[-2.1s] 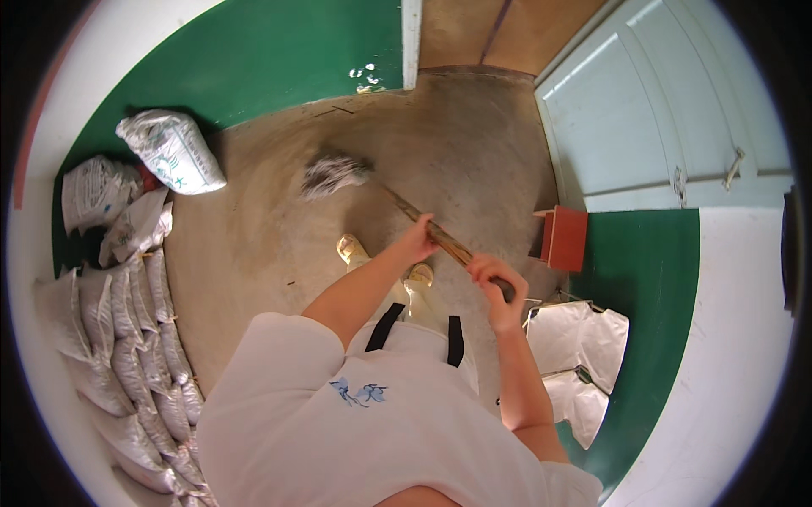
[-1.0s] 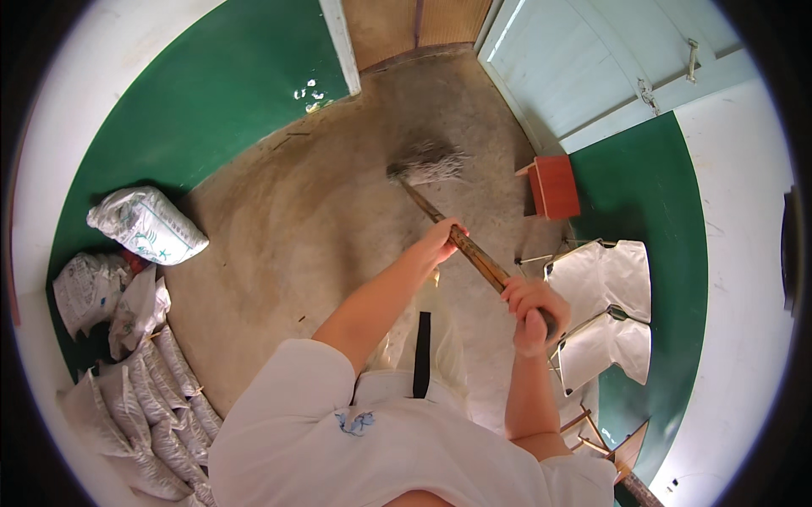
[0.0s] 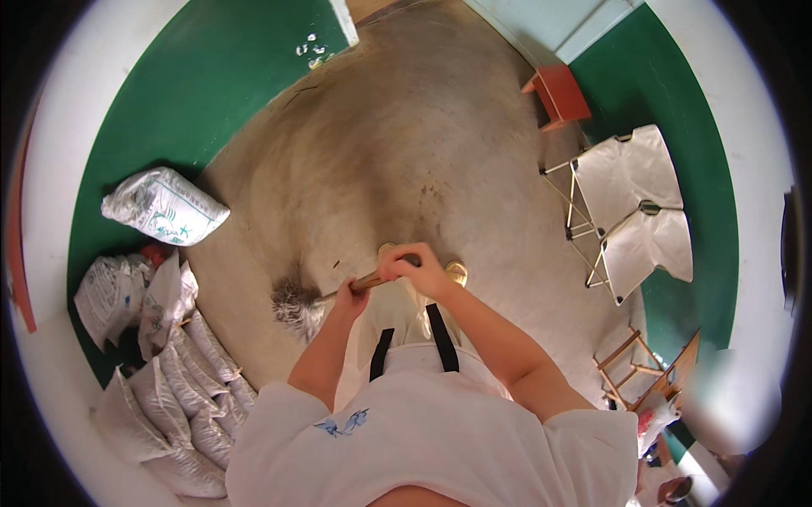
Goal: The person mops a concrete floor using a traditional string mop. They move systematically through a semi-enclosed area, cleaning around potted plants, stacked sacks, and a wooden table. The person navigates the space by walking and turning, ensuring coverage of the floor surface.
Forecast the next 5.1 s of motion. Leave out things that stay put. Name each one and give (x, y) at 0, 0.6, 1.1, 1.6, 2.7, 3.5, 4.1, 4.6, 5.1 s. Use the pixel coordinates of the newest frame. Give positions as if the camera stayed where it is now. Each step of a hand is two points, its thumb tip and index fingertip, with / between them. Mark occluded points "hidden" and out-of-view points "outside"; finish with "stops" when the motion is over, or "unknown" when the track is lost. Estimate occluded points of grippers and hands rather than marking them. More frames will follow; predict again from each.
wooden-handled string mop: (343, 290) (548, 230) (493, 256) (302, 340) (433, 403) (319, 416) (198, 387) (232, 434) (313, 485)
left hand: (353, 276)/(356, 280) (537, 230)/(536, 235) (500, 242)/(497, 247) (336, 313)/(339, 317) (447, 370)/(446, 373) (362, 386)/(362, 390) (218, 359)/(221, 361) (246, 405)/(249, 405) (325, 461)/(326, 460)
right hand: (393, 268)/(391, 273) (599, 329)/(596, 330) (489, 365)/(492, 362) (335, 431)/(331, 428) (464, 481)/(460, 482) outside/(330, 496) (203, 437)/(209, 432) (215, 454)/(222, 449) (284, 486)/(287, 486)

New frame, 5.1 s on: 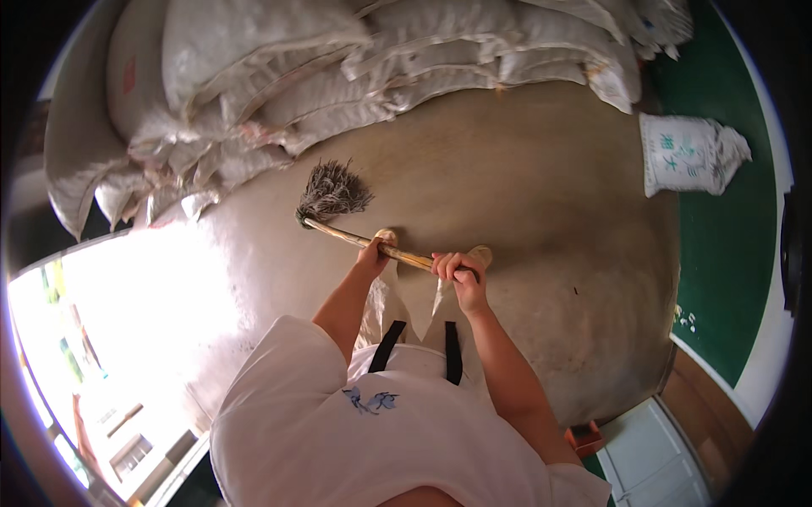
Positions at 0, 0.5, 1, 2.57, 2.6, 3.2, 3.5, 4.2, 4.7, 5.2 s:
wooden-handled string mop: (362, 242) (280, 272) (356, 274) (244, 346) (237, 343) (220, 344) (268, 374) (444, 461) (404, 454) (276, 427)
left hand: (380, 238)/(383, 241) (298, 265)/(301, 265) (375, 253)/(382, 257) (285, 309)/(282, 315) (276, 308)/(273, 314) (248, 322)/(249, 325) (294, 344)/(294, 346) (447, 440)/(444, 443) (421, 426)/(417, 427) (301, 392)/(300, 395)
right hand: (457, 274)/(454, 277) (291, 249)/(296, 257) (436, 323)/(437, 329) (212, 407)/(212, 408) (209, 406)/(208, 407) (226, 397)/(231, 400) (293, 427)/(298, 432) outside (348, 495)/(350, 496) (265, 483)/(268, 480)

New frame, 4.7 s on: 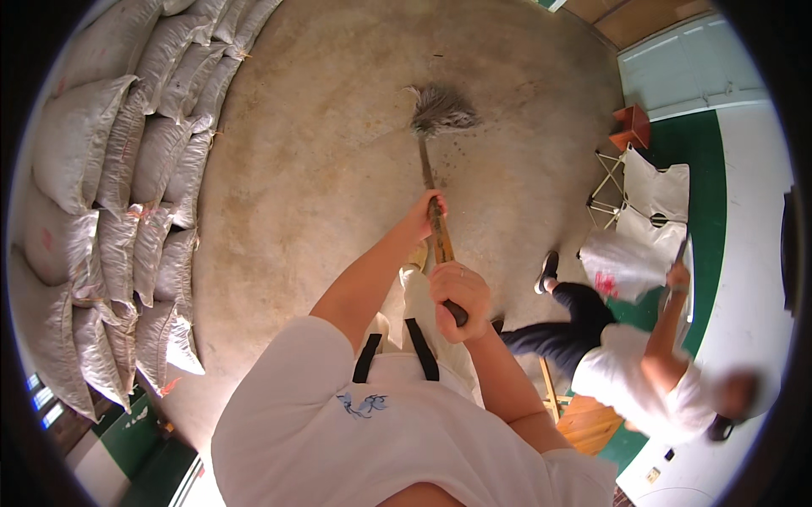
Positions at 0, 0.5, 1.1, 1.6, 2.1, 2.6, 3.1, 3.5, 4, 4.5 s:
wooden-handled string mop: (430, 190) (297, 357) (325, 380) (461, 364) (607, 283) (623, 299) (592, 366) (595, 342) (563, 361) (460, 413)
left hand: (437, 189)/(437, 196) (315, 317)/(316, 320) (318, 350)/(320, 351) (447, 318)/(450, 322) (577, 267)/(577, 272) (593, 290)/(593, 291) (563, 356)/(561, 355) (576, 333)/(573, 331) (537, 349)/(532, 345) (422, 385)/(421, 382)
right hand: (441, 304)/(446, 302) (322, 440)/(330, 436) (341, 386)/(351, 397) (566, 372)/(560, 382) (643, 345)/(640, 351) (635, 364)/(631, 365) (591, 412)/(593, 412) (586, 356)/(592, 358) (536, 392)/(541, 394) (386, 459)/(392, 454)

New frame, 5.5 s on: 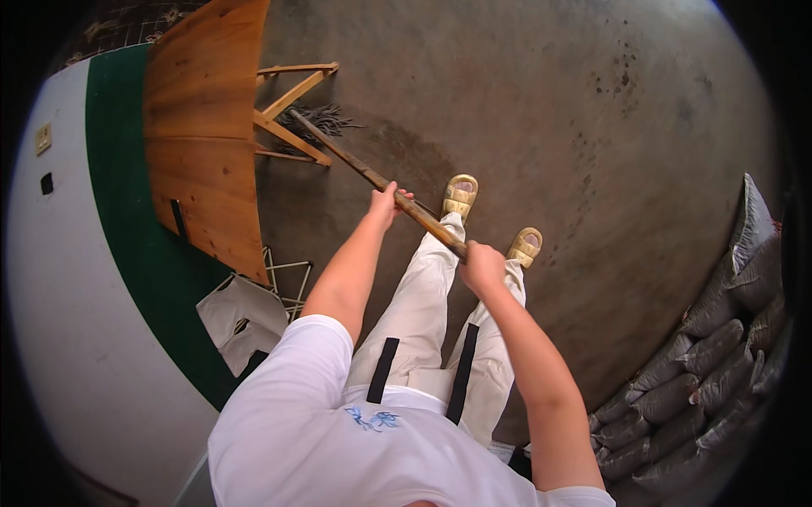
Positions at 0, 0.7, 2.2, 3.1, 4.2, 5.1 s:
wooden-handled string mop: (377, 181) (449, 221) (419, 351) outside outside outside
left hand: (395, 184)/(398, 191) (478, 229)/(479, 236) (437, 301)/(442, 303) outside outside outside
right hand: (464, 264)/(471, 260) (551, 368)/(563, 373) (421, 387)/(421, 384) unknown

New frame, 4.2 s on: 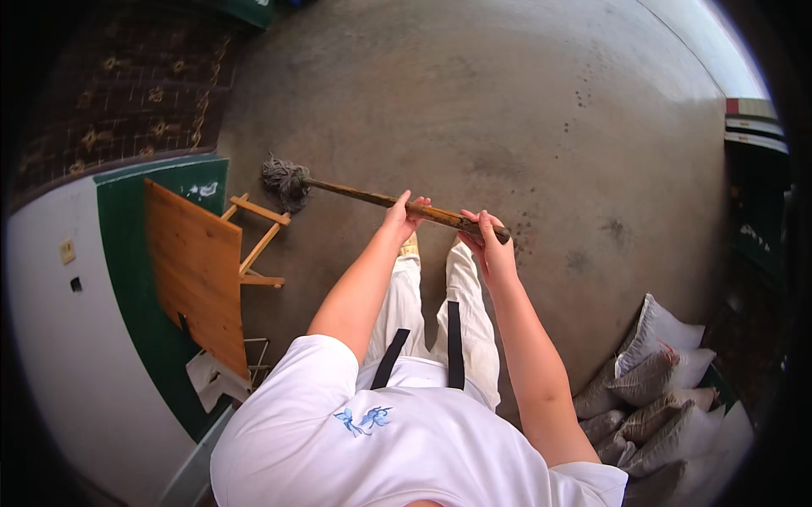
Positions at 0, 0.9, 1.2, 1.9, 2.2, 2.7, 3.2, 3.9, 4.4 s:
wooden-handled string mop: (383, 202) (318, 132) (252, 118) (336, 72) (409, 12) outside outside hidden hidden
left hand: (406, 191)/(415, 198) (353, 142)/(360, 148) (275, 124)/(275, 131) (378, 100)/(380, 104) (425, 47)/(428, 51) outside outside outside outside
right hand: (486, 214)/(474, 216) (402, 158)/(388, 149) (271, 149)/(283, 153) (430, 74)/(422, 77) outside outside unknown

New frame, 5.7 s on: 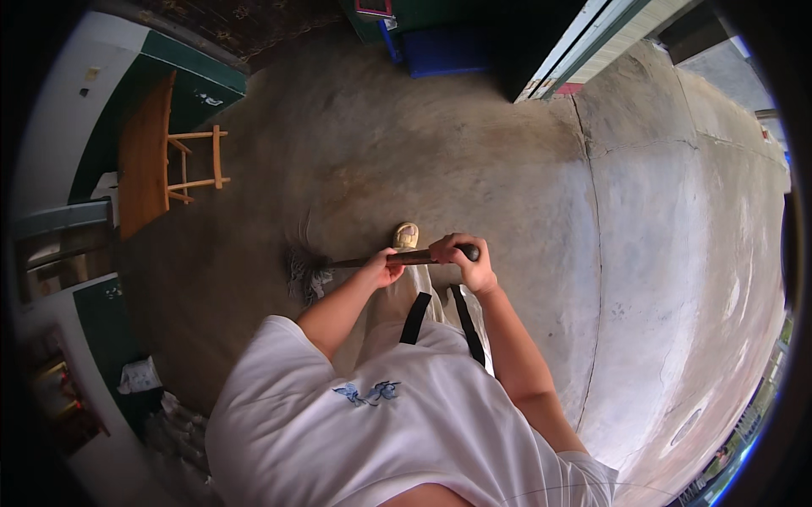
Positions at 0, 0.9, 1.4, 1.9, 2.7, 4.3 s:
wooden-handled string mop: (374, 261) (564, 217) (361, 122) (362, 124) (277, 68) (209, 260)
left hand: (395, 250)/(399, 255) (577, 210)/(564, 212) (397, 119)/(396, 132) (408, 140)/(405, 144) (292, 71)/(291, 78) (224, 240)/(233, 249)
right hand: (450, 250)/(449, 252) (528, 301)/(542, 305) (342, 161)/(349, 165) (406, 150)/(400, 158) (293, 93)/(299, 87) (218, 243)/(218, 239)

